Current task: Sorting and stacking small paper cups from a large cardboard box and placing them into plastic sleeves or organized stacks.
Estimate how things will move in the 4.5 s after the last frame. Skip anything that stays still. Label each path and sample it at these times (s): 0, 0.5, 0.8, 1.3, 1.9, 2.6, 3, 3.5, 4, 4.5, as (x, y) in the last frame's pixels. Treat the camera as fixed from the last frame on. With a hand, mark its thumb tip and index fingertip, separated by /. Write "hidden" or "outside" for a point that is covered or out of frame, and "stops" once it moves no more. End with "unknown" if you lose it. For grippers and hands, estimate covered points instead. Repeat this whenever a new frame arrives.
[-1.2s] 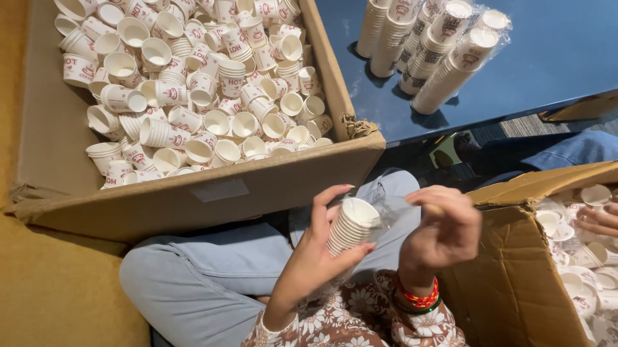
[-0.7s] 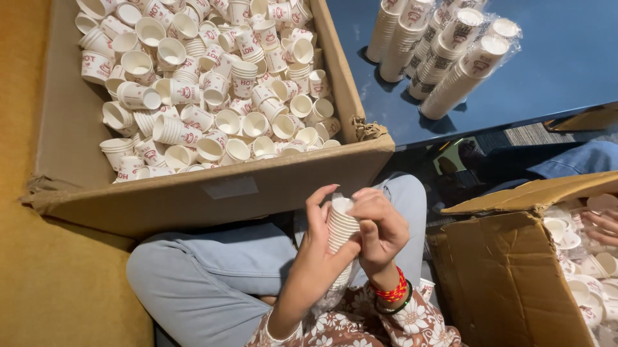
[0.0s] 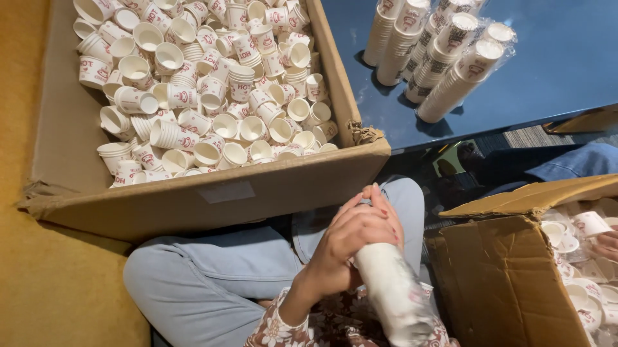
tall cup stack in clear plastic sleeve: (389, 284) (256, 220) (328, 210) (422, 82) (415, 76) stops
short stack of white paper cups with red print: hidden hidden hidden hidden hidden hidden (204, 154) (195, 131) (188, 132) (172, 130)
short stack of white paper cups with red print: hidden hidden hidden hidden hidden hidden hidden (214, 111) (205, 91) (212, 109)
left hand: (387, 266)/(391, 240) (307, 221)/(285, 196) (322, 234)/(297, 183) (258, 194)/(246, 171) (248, 194)/(237, 177) (212, 161)/(192, 113) (220, 170)/(199, 122) (214, 142)/(186, 123) (203, 138)/(179, 108) (190, 134)/(174, 110)
right hand: (379, 193)/(367, 195) (311, 237)/(311, 209) (324, 222)/(337, 177) (399, 116)/(420, 105) (407, 131)/(429, 114) (279, 162)/(246, 124) (263, 132)/(250, 124) (209, 122)/(200, 115) (203, 86)/(190, 78) (221, 104)/(190, 93)

